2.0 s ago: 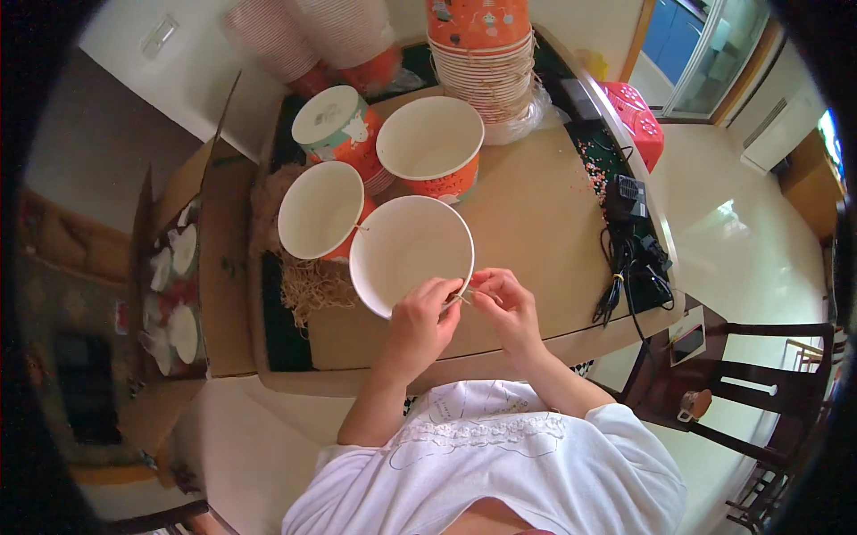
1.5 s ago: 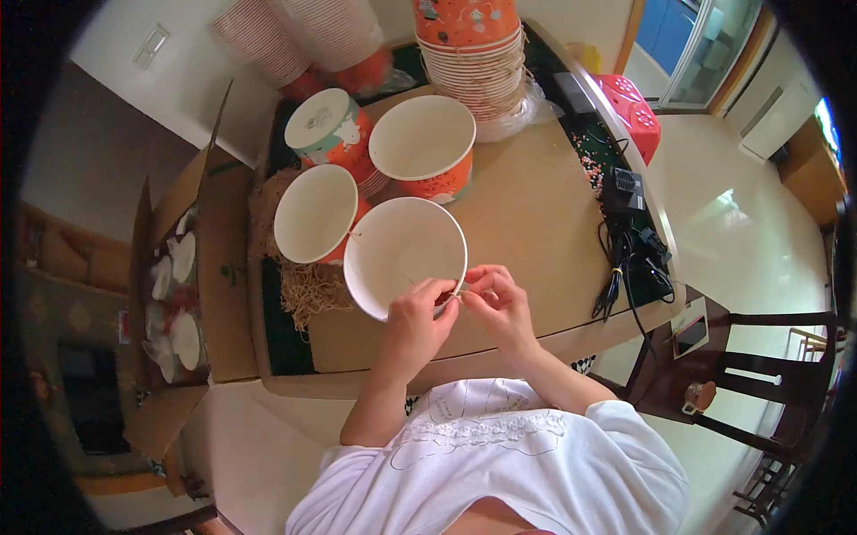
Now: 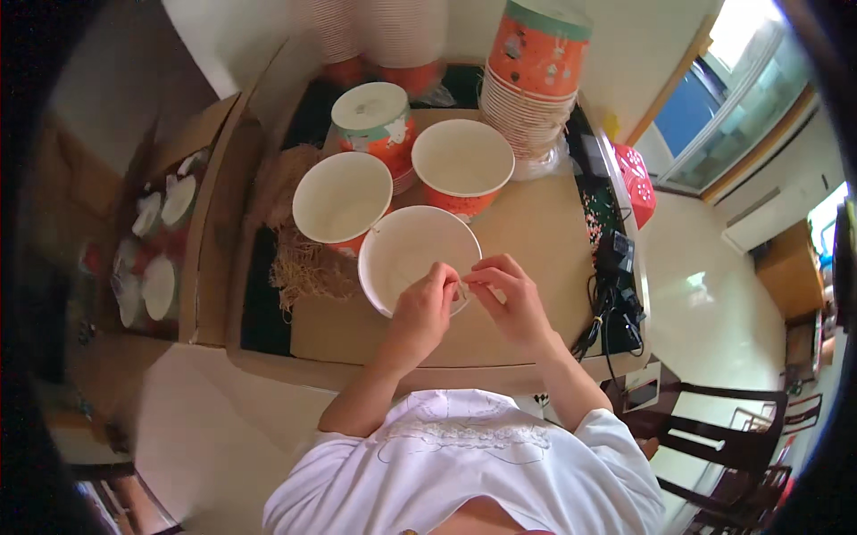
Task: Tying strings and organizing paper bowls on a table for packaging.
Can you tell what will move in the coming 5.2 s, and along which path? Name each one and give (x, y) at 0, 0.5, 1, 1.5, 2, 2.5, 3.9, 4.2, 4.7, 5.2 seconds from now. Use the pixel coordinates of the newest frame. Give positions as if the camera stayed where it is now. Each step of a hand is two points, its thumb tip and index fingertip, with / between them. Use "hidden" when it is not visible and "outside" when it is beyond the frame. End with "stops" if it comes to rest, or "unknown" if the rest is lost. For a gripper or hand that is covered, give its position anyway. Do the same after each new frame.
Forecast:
orange printed paper bowl: (419, 261) (425, 261) (431, 258) (433, 255) (429, 267) (429, 272) (423, 277) (429, 280) (426, 281) (423, 289)
piece of twine: (461, 282) (464, 282) (471, 283) (484, 279) (479, 278) (479, 285) (468, 294) (471, 293) (468, 292) (481, 304)
left hand: (452, 284)/(449, 281) (454, 284)/(451, 277) (464, 306)/(468, 301) (472, 301)/(466, 299) (474, 287)/(474, 290) (471, 284)/(475, 291) (460, 287)/(457, 286) (462, 285)/(457, 283) (460, 283)/(454, 281) (465, 300)/(460, 290)
right hand: (477, 288)/(474, 280) (474, 284)/(473, 281) (480, 280)/(479, 276) (487, 281)/(483, 278) (486, 289)/(486, 283) (482, 294)/(481, 286) (473, 301)/(476, 295) (477, 299)/(478, 296) (481, 301)/(478, 295) (493, 311)/(495, 305)

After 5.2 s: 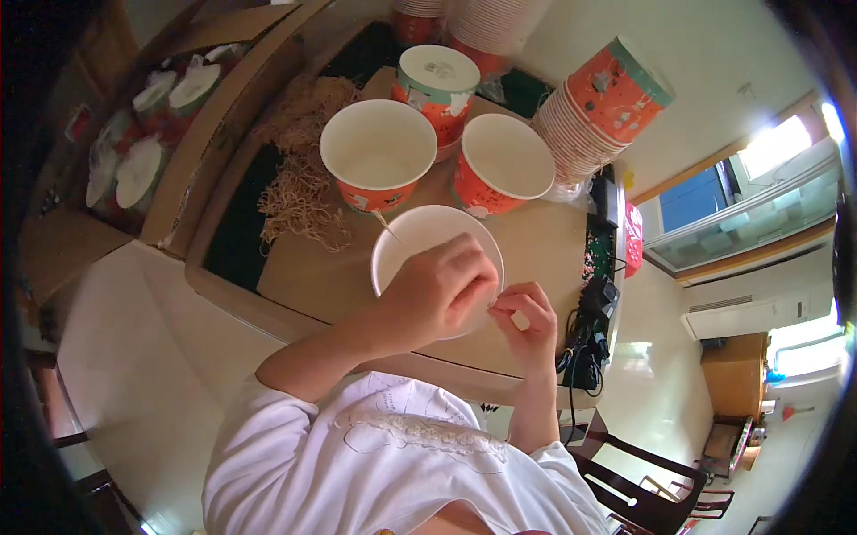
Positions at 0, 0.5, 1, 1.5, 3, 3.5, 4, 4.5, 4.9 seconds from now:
orange printed paper bowl: (437, 269) (441, 285) (457, 272) (463, 289) (539, 254) (663, 34) (635, 80) (619, 89) (619, 89)
piece of twine: (491, 302) (510, 291) (459, 235) (469, 257) hidden hidden hidden hidden hidden
left hand: (485, 294)/(486, 283) (491, 289)/(504, 272) (406, 222)/(404, 215) (412, 233)/(411, 236) (486, 252)/(500, 186) (634, 68)/(672, 26) (654, 90)/(675, 64) (484, 215)/(502, 324) outside
right hand: (492, 312)/(498, 308) (504, 288)/(510, 270) (527, 258)/(523, 245) (523, 238)/(521, 247) (584, 226)/(567, 202) (696, 67)/(696, 45) (653, 99)/(648, 89) (738, 435)/(731, 452) (640, 512)/outside

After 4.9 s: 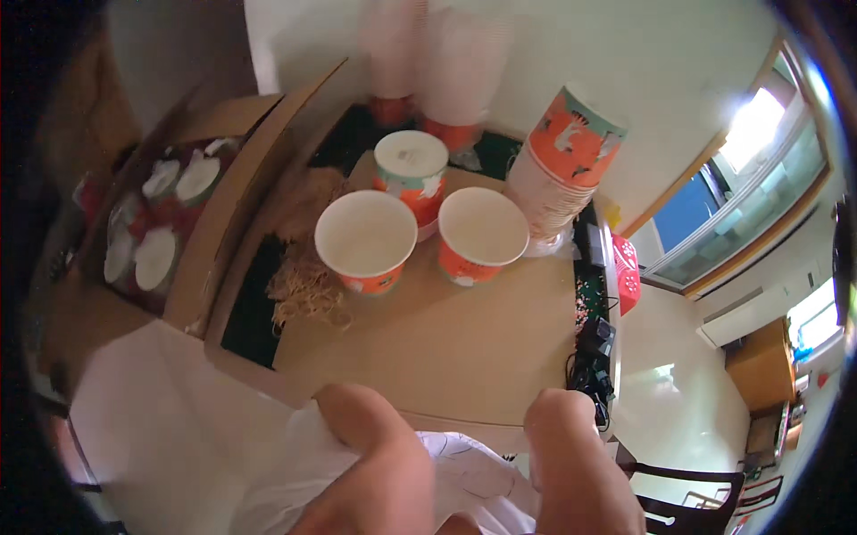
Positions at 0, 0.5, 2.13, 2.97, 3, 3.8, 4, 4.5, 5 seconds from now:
orange printed paper bowl: (366, 241) (366, 241) (366, 241) (366, 241) (366, 241) (443, 294) (442, 301) (446, 311) (442, 319)
piece of twine: hidden hidden (398, 399) (472, 361) (469, 362) (455, 396) (465, 401) stops
left hand: outside (397, 381)/(403, 378) (391, 412)/(393, 399) (480, 364)/(485, 348) (479, 363)/(483, 347) (406, 330)/(410, 322) (413, 325)/(413, 317) (413, 333)/(427, 306) (419, 355)/(435, 315)
right hand: (609, 528)/outside (401, 309)/(380, 287) (407, 411)/(407, 386) (492, 361)/(497, 362) (490, 362)/(495, 360) (508, 354)/(509, 351) (491, 345)/(491, 344) (487, 345)/(489, 342) (491, 351)/(494, 350)

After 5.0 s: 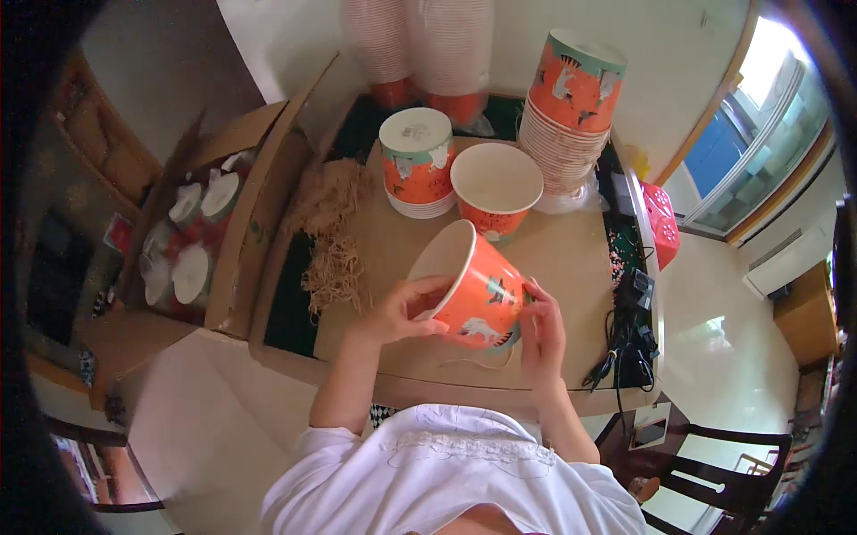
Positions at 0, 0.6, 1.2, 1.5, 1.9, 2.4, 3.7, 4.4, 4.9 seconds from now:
orange printed paper bowl: (470, 286) (449, 305) (443, 283) (439, 288) (437, 291) (442, 297) (466, 287) (456, 295) (457, 299)
piece of twine: (495, 366) (499, 366) (468, 363) (470, 363) (477, 366) (480, 315) (504, 307) stops
left hand: (446, 324)/(459, 282) (434, 304)/(453, 279) (464, 307)/(467, 287) (473, 308)/(476, 289) (481, 308)/(485, 299) (479, 291)/(482, 293) (504, 322)/(498, 316) (500, 304)/(506, 312) (497, 316)/(500, 313)
right hand: (522, 314)/(524, 313) (511, 295)/(509, 293) (485, 301)/(491, 296) (487, 302)/(493, 298) (498, 308)/(498, 302) (486, 350)/(483, 335) (515, 307)/(512, 301) (511, 316)/(509, 304) (512, 319)/(510, 307)

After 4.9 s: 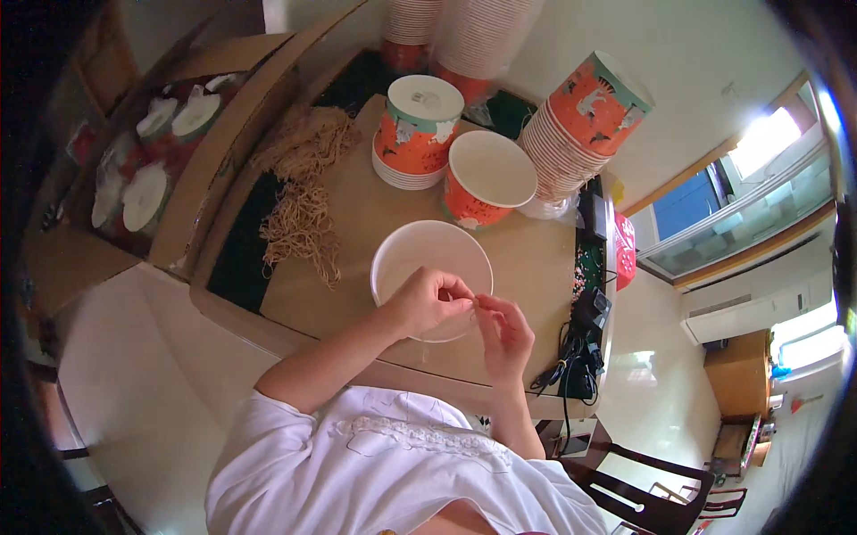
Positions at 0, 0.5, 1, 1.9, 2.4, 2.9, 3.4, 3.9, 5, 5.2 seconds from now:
orange printed paper bowl: (431, 280) (432, 278) (434, 279) (434, 284) (441, 284) (444, 291) (443, 292) (442, 290) (446, 282) (441, 273)
left hand: (469, 306)/(471, 303) (469, 298)/(471, 305) (470, 308)/(470, 309) (468, 302)/(468, 302) (465, 295)/(464, 295) (475, 301)/(472, 299) (472, 291)/(466, 290) (485, 297)/(479, 295) (483, 272)/(488, 261) (481, 282)/(484, 261)
right hand: (482, 312)/(484, 300) (482, 312)/(484, 307) (477, 316)/(484, 307) (476, 313)/(482, 308) (476, 313)/(480, 309) (477, 313)/(483, 312) (481, 317)/(484, 319) (484, 312)/(489, 307) (472, 334)/(473, 331) (471, 316)/(466, 318)

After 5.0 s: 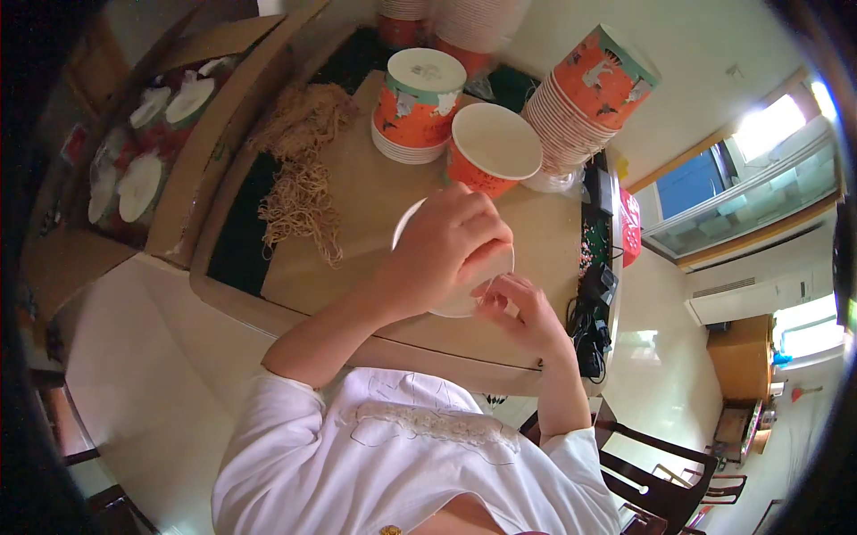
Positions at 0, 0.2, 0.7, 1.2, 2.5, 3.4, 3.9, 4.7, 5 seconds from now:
orange printed paper bowl: (453, 257) (448, 248) (461, 283) (431, 238) (448, 244) (450, 234) (459, 240) stops
piece of twine: (482, 289) (474, 291) (516, 274) (491, 274) (462, 264) (463, 263) (499, 284) stops
left hand: (492, 245)/(497, 234) (490, 256)/(493, 234) (399, 309)/(409, 308) (366, 234)/(382, 227) (463, 266)/(464, 255) (475, 272)/(477, 258) (496, 285)/(505, 266) (503, 286)/(489, 286) (486, 296)/(486, 284)
right hand: (480, 311)/(481, 307) (479, 292)/(474, 295) (573, 258)/(563, 260) (574, 272)/(568, 263) (477, 273)/(478, 266) (473, 298)/(482, 272) (505, 294)/(517, 287) (495, 297)/(496, 295) (501, 295)/(502, 294)

